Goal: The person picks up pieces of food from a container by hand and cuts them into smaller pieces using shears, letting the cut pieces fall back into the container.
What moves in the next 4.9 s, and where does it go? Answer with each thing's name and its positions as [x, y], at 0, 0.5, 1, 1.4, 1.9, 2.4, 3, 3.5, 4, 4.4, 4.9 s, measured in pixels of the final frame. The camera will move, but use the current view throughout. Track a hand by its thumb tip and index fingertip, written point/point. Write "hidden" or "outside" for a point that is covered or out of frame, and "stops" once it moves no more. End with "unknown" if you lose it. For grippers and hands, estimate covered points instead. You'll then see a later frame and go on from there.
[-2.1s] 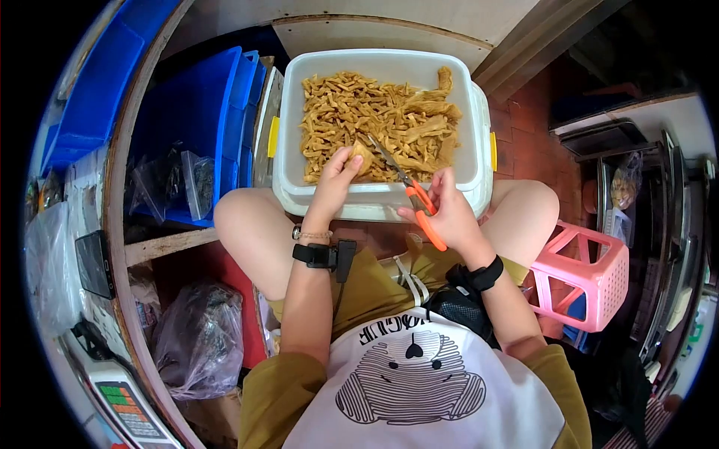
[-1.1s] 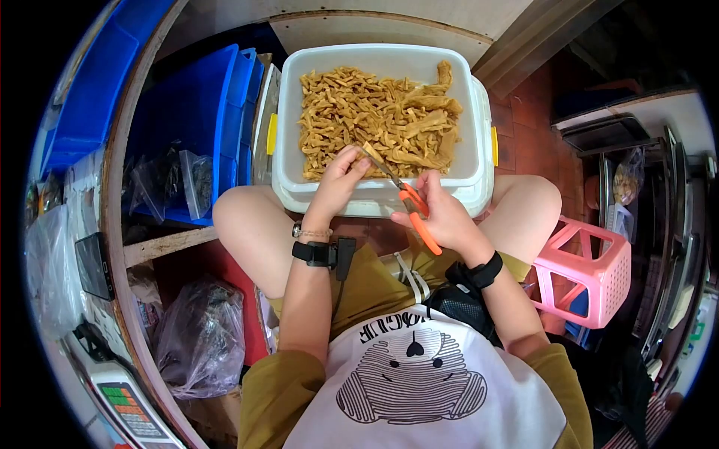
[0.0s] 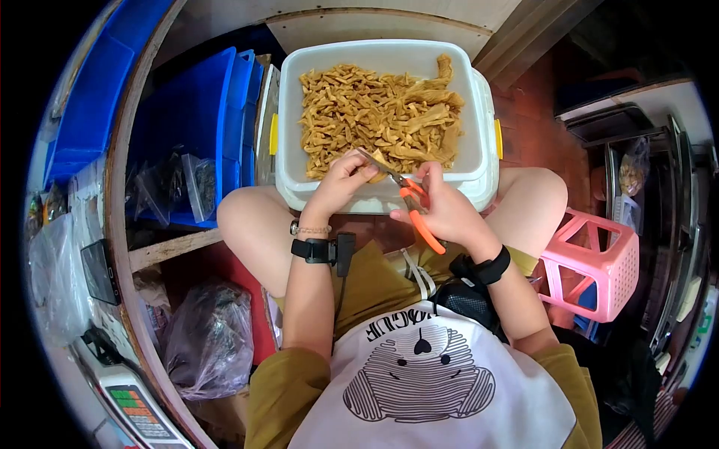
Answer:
tan dried food piece: [372, 167] [365, 154] [362, 153] [357, 151] [373, 165] [365, 162] [370, 167] [374, 172] [360, 155] [371, 160] [364, 157]
left hand: [375, 166]/[376, 169] [368, 151]/[371, 146] [361, 147]/[362, 148] [353, 142]/[361, 135] [375, 160]/[378, 156] [364, 149]/[374, 148] [368, 155]/[376, 161] [371, 159]/[376, 160] [353, 142]/[363, 134] [366, 152]/[373, 158] [365, 148]/[373, 158]
right hand: [395, 212]/[423, 178] [406, 206]/[440, 174] [399, 213]/[428, 179] [399, 208]/[430, 176] [402, 212]/[423, 178] [401, 212]/[430, 181] [399, 212]/[432, 182] [397, 208]/[428, 180] [406, 210]/[430, 180] [400, 215]/[423, 181] [392, 214]/[425, 184]

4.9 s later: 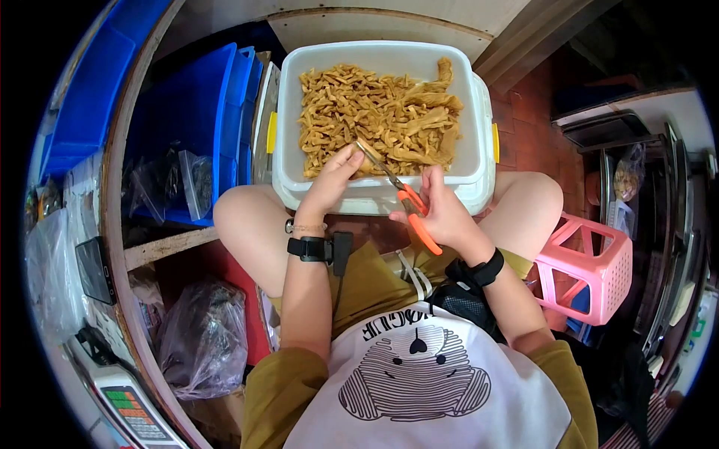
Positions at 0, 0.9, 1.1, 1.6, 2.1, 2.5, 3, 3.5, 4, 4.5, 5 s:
tan dried food piece: [364, 158] [363, 158] [358, 152] [362, 156] [359, 153] [375, 169] [366, 163] [379, 173] [359, 151] [376, 167] [372, 168]
left hand: [365, 149]/[372, 159] [362, 152]/[370, 145] [356, 150]/[361, 137] [365, 156]/[373, 147] [362, 147]/[370, 139] [378, 168]/[374, 166] [365, 158]/[370, 160] [377, 171]/[373, 176] [353, 142]/[362, 135] [377, 164]/[376, 166] [371, 160]/[375, 163]
right hand: [391, 216]/[424, 187] [398, 207]/[435, 178] [401, 209]/[435, 175] [399, 213]/[430, 176] [399, 208]/[429, 174] [399, 215]/[424, 180] [400, 216]/[433, 185] [397, 211]/[427, 183] [409, 211]/[435, 177] [394, 214]/[417, 180] [398, 214]/[428, 181]

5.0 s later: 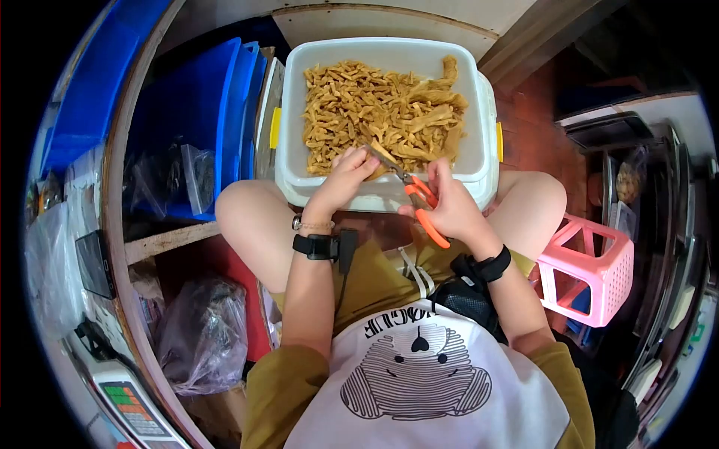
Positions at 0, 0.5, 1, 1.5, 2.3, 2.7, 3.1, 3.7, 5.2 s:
orange-handled shears: [408, 181] [407, 181] [407, 181] [414, 177] [410, 181] [413, 177] [413, 183] [414, 182] [374, 158]
tan dried food piece: [376, 164] [376, 167] [377, 167] [367, 155] [370, 152] [366, 149] [371, 165] [376, 162] [367, 152]
left hand: [376, 156]/[379, 159] [375, 164]/[376, 167] [378, 159]/[379, 164] [357, 146]/[366, 135] [371, 150]/[375, 142] [367, 144]/[374, 139] [387, 170]/[379, 160] [379, 158]/[373, 165] [363, 141]/[377, 142]
right hand: [402, 210]/[433, 178] [398, 212]/[433, 179] [397, 211]/[431, 178] [409, 204]/[441, 176] [407, 210]/[437, 178] [410, 207]/[444, 172] [409, 213]/[433, 176] [411, 208]/[437, 177] [404, 186]/[411, 143]

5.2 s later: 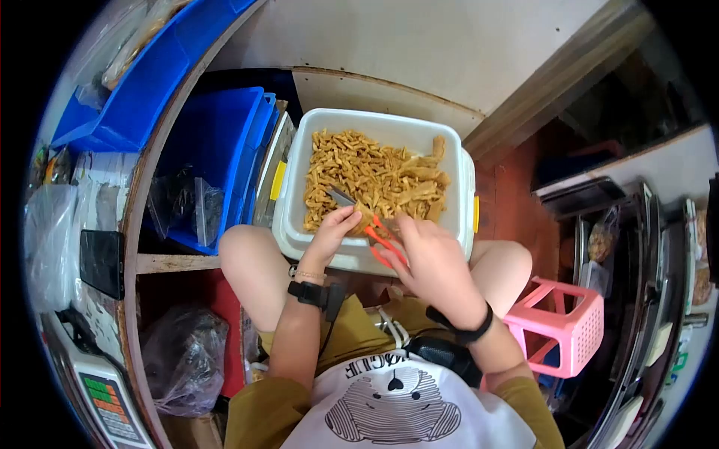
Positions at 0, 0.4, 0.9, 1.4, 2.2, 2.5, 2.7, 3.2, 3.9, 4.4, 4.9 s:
orange-handled shears: [368, 226] [362, 227] [361, 226] [362, 226] [366, 231] [371, 229] [374, 228] [407, 237] [403, 248] stops
tan dried food piece: [362, 219] [364, 215] [364, 216] [365, 217] [365, 220] [363, 225] [367, 228] [359, 218] [369, 225] [370, 234] [365, 228]
left hand: [359, 209]/[370, 211] [358, 209]/[365, 215] [359, 210]/[363, 217] [359, 209]/[364, 215] [362, 215]/[362, 223] [362, 216]/[365, 223] [364, 221]/[372, 222] [356, 211]/[366, 205] [370, 220]/[377, 219] [372, 226]/[378, 224] [367, 222]/[368, 225]
right hand: [393, 251]/[402, 218] outside outside outside [395, 260]/[411, 243] [385, 256]/[399, 231] [388, 251]/[403, 226] [407, 263]/[429, 233] [399, 276]/[420, 248] [396, 276]/[423, 234] [403, 276]/[430, 243]

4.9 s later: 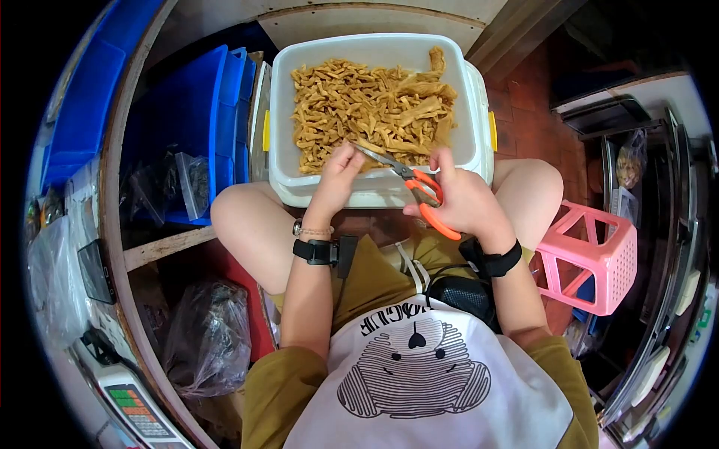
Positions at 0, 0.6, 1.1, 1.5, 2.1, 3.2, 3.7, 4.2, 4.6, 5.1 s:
tan dried food piece: [362, 158] [369, 152] [360, 149] [361, 152] [355, 146] [345, 152] [357, 162] [360, 167] [360, 165] [350, 155]
left hand: [362, 151]/[366, 155] [366, 147]/[364, 150] [360, 146]/[352, 141] [361, 146]/[354, 136] [354, 144]/[357, 134] [343, 146]/[344, 139] [364, 161]/[357, 156] [370, 168]/[364, 160] [369, 166]/[362, 158] [358, 153]/[354, 144]

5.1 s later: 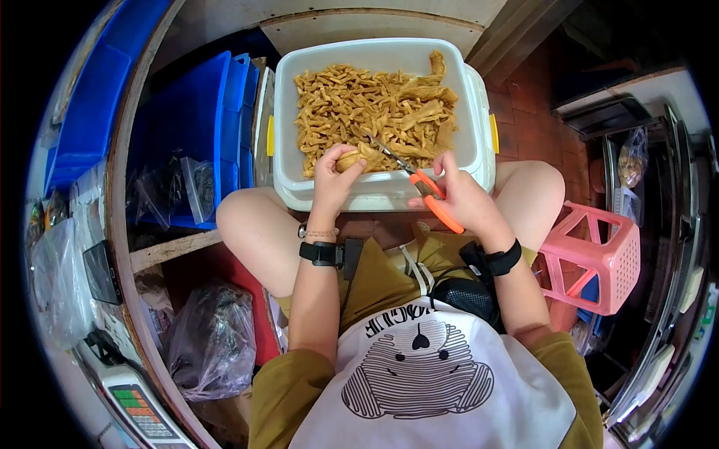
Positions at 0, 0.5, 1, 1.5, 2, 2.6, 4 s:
right hand: [415, 200]/[442, 170] [412, 217]/[438, 172] [407, 215]/[429, 174] [414, 214]/[437, 172] [410, 207]/[436, 171] [414, 211]/[442, 170] [415, 212]/[439, 174]

